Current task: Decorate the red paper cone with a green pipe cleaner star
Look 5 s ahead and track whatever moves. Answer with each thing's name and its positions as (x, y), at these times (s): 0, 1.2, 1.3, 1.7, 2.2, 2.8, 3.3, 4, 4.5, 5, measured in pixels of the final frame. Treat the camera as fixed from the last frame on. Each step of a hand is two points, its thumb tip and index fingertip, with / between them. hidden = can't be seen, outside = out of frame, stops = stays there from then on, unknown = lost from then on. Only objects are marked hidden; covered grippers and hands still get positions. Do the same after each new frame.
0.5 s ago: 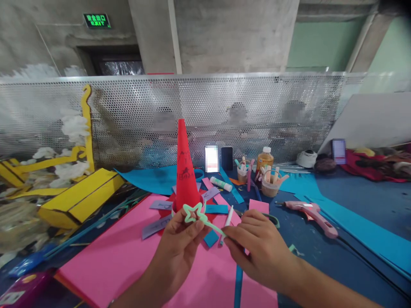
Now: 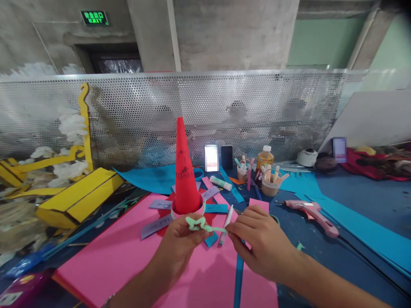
green pipe cleaner star: (197, 224) (207, 239) (206, 238) (209, 240) (209, 240) (198, 237) (202, 235) (199, 231) (199, 228) (209, 236)
green-handled scissors: (274, 219) (274, 219) (274, 219) (274, 219) (274, 219) (274, 219) (257, 221) (255, 213) (252, 228) (250, 240)
left hand: (212, 228)/(204, 227) (211, 241)/(212, 244) (211, 239)/(211, 243) unknown
right hand: (231, 231)/(226, 236) (236, 233)/(232, 233) (235, 233)/(231, 233) (228, 238)/(232, 238) (234, 234)/(234, 235) (262, 189)/(256, 188) (263, 224)/(262, 224) (257, 214)/(253, 214) (246, 259)/(240, 223) (239, 260)/(237, 240)

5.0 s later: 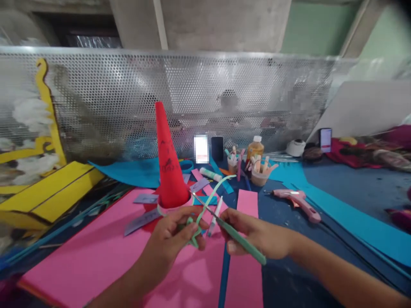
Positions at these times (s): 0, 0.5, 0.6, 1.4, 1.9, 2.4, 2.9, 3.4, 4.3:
green pipe cleaner star: (194, 232) (182, 234) (181, 232) (172, 227) (179, 230) (185, 233) (188, 235) (188, 235) (197, 253)
green-handled scissors: (234, 234) (230, 237) (229, 237) (229, 236) (237, 207) (242, 204) (240, 217) (242, 220) hidden
white marker with green end: (215, 216) (215, 216) (215, 216) (215, 216) (215, 216) (215, 216) (215, 216) (215, 216) (212, 228)
left hand: (195, 225)/(199, 214) (194, 225)/(202, 216) (193, 225)/(201, 217) (187, 217)/(186, 210) (190, 223)/(189, 216) (200, 226)/(196, 226) (201, 240)/(200, 233) (197, 240)/(200, 238) (206, 242)/(204, 241)
right hand: (222, 256)/(223, 234) (218, 247)/(225, 242) (217, 247)/(226, 242) (215, 261)/(230, 249) (232, 207)/(239, 209) (246, 204)/(251, 209) (247, 216)/(248, 217) (246, 219)/(252, 228) (219, 224)/(214, 226)

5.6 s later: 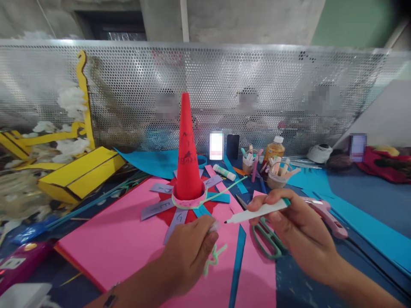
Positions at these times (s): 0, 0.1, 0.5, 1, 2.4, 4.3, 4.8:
white marker with green end: (258, 211) (256, 212) (242, 223) (242, 226) (278, 250) (280, 221) (280, 221)
pink hot glue gun: (324, 213) (324, 213) (324, 213) (324, 213) hidden (349, 212) hidden
left hand: (215, 231)/(211, 247) (215, 231)/(212, 246) (221, 240)/(218, 254) (220, 241)/(214, 255) unknown
right hand: (271, 210)/(268, 204) (271, 213)/(266, 208) (258, 222)/(253, 219) (253, 223)/(248, 222) (259, 248)/(249, 241) (333, 219)/(334, 223) (366, 263)/(341, 253)

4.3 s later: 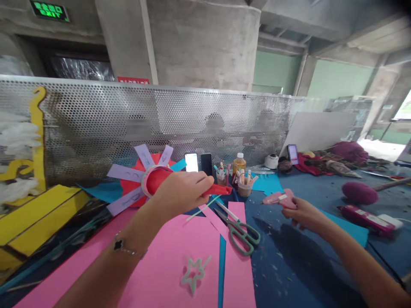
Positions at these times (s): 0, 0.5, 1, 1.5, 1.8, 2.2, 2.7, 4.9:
red paper cone with lettered strips: (168, 182) (171, 179) (169, 176) (170, 174) stops
pink hot glue gun: (285, 201) (306, 223) (291, 252) (287, 263) (287, 266) (289, 266) (291, 270) hidden
left hand: (205, 186)/(206, 186) (208, 187)/(208, 194) (211, 187)/(209, 193) (212, 189)/(207, 196) (210, 189)/(207, 192) (209, 187)/(206, 192) (211, 188)/(206, 195) (219, 199)/(208, 196)
right hand: (282, 209)/(284, 213) (283, 226)/(275, 226) (271, 251)/(270, 245) (277, 262)/(274, 256) (279, 261)/(274, 258) (280, 268)/(270, 255) (276, 271)/(270, 265) unknown

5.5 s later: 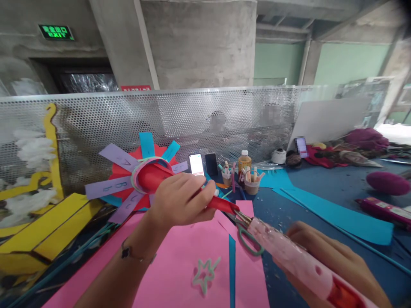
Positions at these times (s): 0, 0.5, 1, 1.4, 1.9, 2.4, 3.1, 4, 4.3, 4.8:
green pipe cleaner star: (205, 275) (205, 275) (205, 275) (205, 275) (205, 275) (203, 274) (233, 225) (256, 164) (255, 165) (253, 166)
red paper cone with lettered strips: (166, 183) (164, 185) (155, 189) (148, 190) (146, 193) (144, 193) (148, 198) (149, 201) stops
pink hot glue gun: (302, 264) (300, 258) (301, 209) (285, 207) stops
left hand: (215, 199)/(214, 188) (216, 198)/(217, 185) (205, 181)/(197, 173) (200, 177)/(192, 171) (194, 177)/(191, 169) (196, 176)/(194, 171) (196, 182)/(194, 184) (208, 187)/(207, 184) stops
right hand: (284, 255)/(289, 265) (282, 257)/(277, 246) (286, 215)/(296, 228) (279, 209)/(294, 221) (254, 211)/(261, 216) (210, 280)/(204, 280) (235, 239)/(236, 223) (245, 165)/(254, 172) (244, 165)/(256, 175) (242, 167)/(253, 176)

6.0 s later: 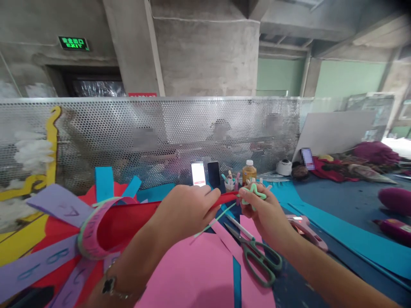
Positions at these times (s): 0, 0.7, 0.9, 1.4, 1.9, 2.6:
green pipe cleaner star: (253, 193) (245, 202) (243, 203) (242, 204) (240, 206) (237, 203)
red paper cone with lettered strips: (138, 222) (142, 221) (135, 228) (135, 230) (135, 231) (130, 230)
left hand: (216, 204)/(211, 203) (211, 209)/(209, 209) (214, 209)/(216, 204) (226, 205)/(229, 197) (227, 205)/(227, 202) (222, 200)/(223, 199)
right hand: (239, 188)/(247, 199) (238, 191)/(243, 207) (236, 192)/(242, 209) (236, 192)/(239, 209) (233, 195)/(236, 212) (245, 182)/(238, 201)

